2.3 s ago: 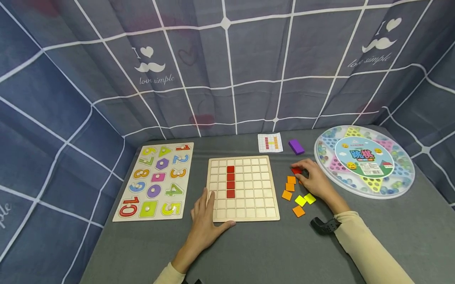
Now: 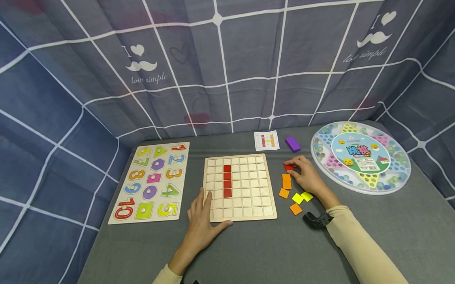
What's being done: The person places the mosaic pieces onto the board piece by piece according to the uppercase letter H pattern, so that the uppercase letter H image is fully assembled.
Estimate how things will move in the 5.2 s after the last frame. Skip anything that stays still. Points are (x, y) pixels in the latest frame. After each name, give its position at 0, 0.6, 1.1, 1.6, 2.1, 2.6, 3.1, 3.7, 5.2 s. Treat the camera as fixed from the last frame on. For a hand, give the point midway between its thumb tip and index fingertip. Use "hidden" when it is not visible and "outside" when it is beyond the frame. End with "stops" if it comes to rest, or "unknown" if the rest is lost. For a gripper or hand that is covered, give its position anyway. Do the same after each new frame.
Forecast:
red square tile: (289, 166) (289, 167) (274, 171) (233, 194) (226, 202) stops
right hand: (286, 168) (286, 168) (270, 173) (229, 197) (222, 207) (222, 206) (221, 206) (223, 204) (260, 197)

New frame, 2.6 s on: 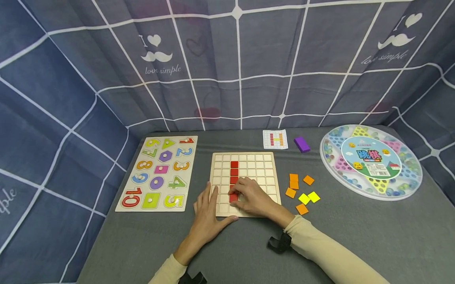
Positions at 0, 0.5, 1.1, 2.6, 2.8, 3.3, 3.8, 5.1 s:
right hand: (229, 202) (228, 202) (230, 200) (267, 195) (288, 196) (304, 201) stops

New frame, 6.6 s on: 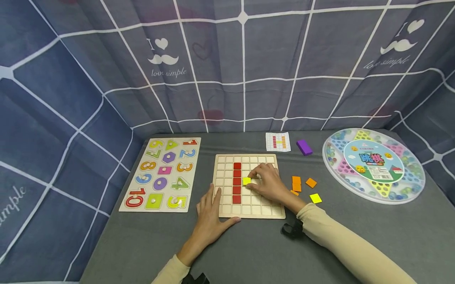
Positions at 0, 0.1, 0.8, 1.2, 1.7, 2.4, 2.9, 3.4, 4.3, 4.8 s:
right hand: (247, 184) (246, 184) (246, 184) (246, 185) (246, 185) (268, 192) (307, 200) (312, 201) stops

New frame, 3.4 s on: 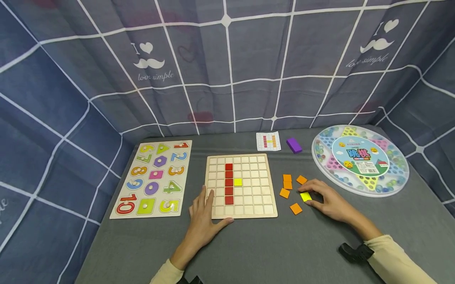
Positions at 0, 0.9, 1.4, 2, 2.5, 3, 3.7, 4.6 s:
yellow square tile: (306, 196) (305, 196) (305, 196) (305, 196) (305, 197) (302, 193) (256, 181) (246, 182)
right hand: (303, 198) (302, 197) (301, 198) (301, 198) (302, 199) (298, 196) (252, 185) (242, 183)

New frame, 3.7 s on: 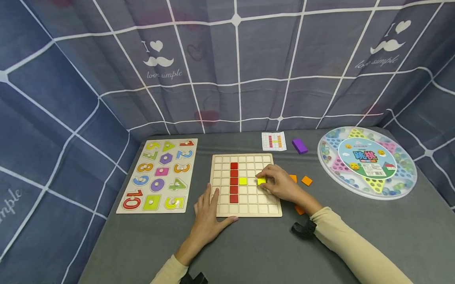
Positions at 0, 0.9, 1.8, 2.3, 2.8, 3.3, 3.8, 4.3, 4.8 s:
yellow square tile: (262, 181) (251, 181) stops
right hand: (257, 184) (247, 182) (247, 183) (247, 184) (257, 185) (292, 187) (291, 194) stops

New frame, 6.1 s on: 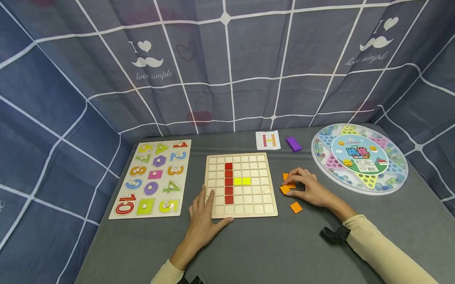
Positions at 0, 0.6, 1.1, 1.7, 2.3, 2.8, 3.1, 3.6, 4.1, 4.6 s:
orange square tile: (285, 189) (266, 173) (252, 165) stops
right hand: (284, 192) (266, 175) (251, 166) (252, 166) (253, 167) (254, 167) (264, 171) (287, 190) (295, 207) (298, 207)

